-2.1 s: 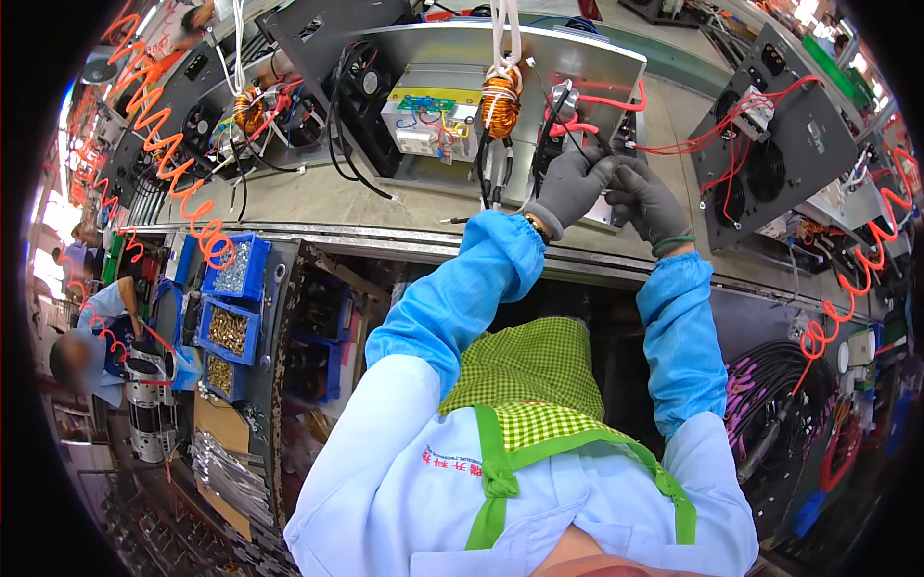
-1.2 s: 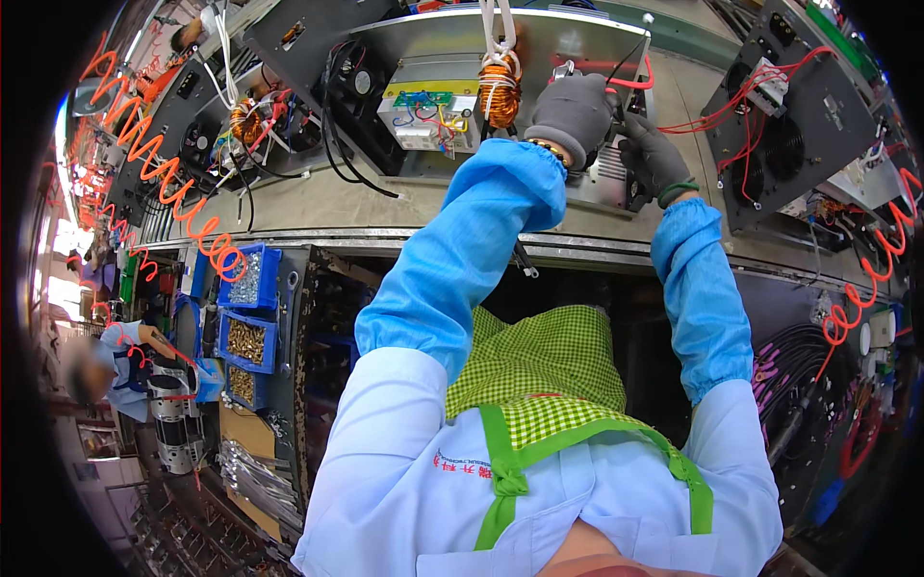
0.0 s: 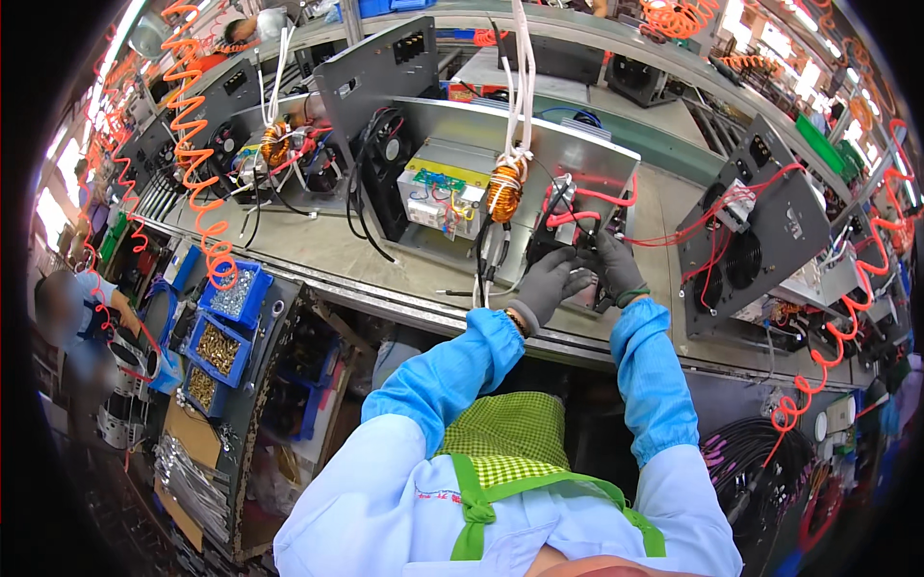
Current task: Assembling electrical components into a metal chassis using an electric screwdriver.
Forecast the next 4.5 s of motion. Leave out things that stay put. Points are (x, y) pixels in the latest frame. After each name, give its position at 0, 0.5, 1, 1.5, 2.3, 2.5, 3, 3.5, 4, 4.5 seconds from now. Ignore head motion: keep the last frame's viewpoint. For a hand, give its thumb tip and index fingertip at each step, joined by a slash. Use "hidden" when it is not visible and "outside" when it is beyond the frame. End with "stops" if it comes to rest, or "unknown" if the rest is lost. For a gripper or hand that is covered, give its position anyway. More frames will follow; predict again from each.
thin black wire with ring terminal: (574, 198) (559, 208) (559, 210) (556, 209) (556, 207) (552, 206) (553, 203) (553, 203) (550, 207) (552, 212)
left hand: (574, 270)/(576, 259) (568, 240)/(571, 239) (580, 237)/(579, 230) (582, 231)/(586, 226) stops

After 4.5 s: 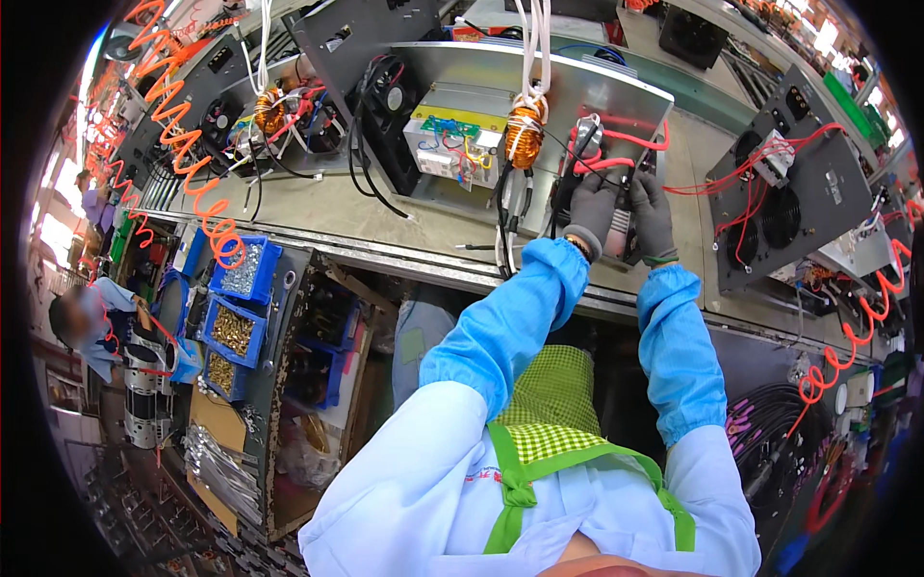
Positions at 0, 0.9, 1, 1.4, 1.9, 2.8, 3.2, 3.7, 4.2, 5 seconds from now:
grey power screwdriver: (761, 475) (761, 475) (761, 475) (745, 495) (826, 484) (721, 270) (716, 264) (716, 245) (713, 242) (719, 418)
left hand: (615, 175)/(620, 169) (589, 200)/(592, 188) (582, 223)/(585, 215) (639, 215)/(664, 194) (592, 173)/(596, 156) (596, 168)/(594, 163) (599, 170)/(598, 165) (596, 168)/(597, 165) (598, 168)/(598, 163) (629, 150)/(623, 138)
right hand: (633, 183)/(627, 177) (731, 306)/(729, 286) (795, 375)/(796, 358) (740, 498)/(739, 489) (835, 475)/(853, 459) (717, 300)/(734, 272) (715, 295)/(730, 263) (717, 270)/(728, 238) (712, 266)/(724, 235) (714, 422)/(726, 402)

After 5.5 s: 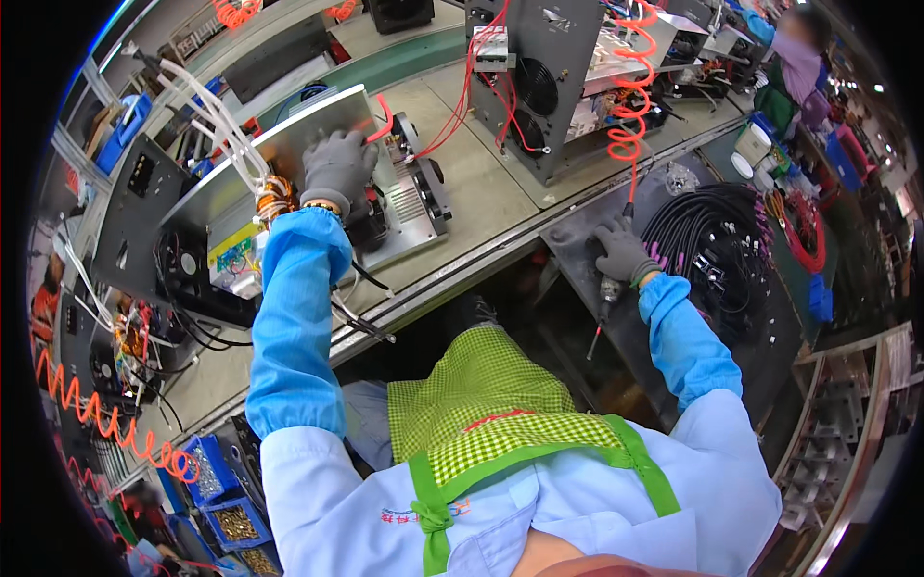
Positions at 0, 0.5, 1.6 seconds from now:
left hand: (369, 147)/(357, 139) (411, 182)/(409, 182) (488, 243)/(489, 221)
right hand: (601, 262)/(593, 231) (634, 253)/(635, 220) (761, 247)/(755, 250)

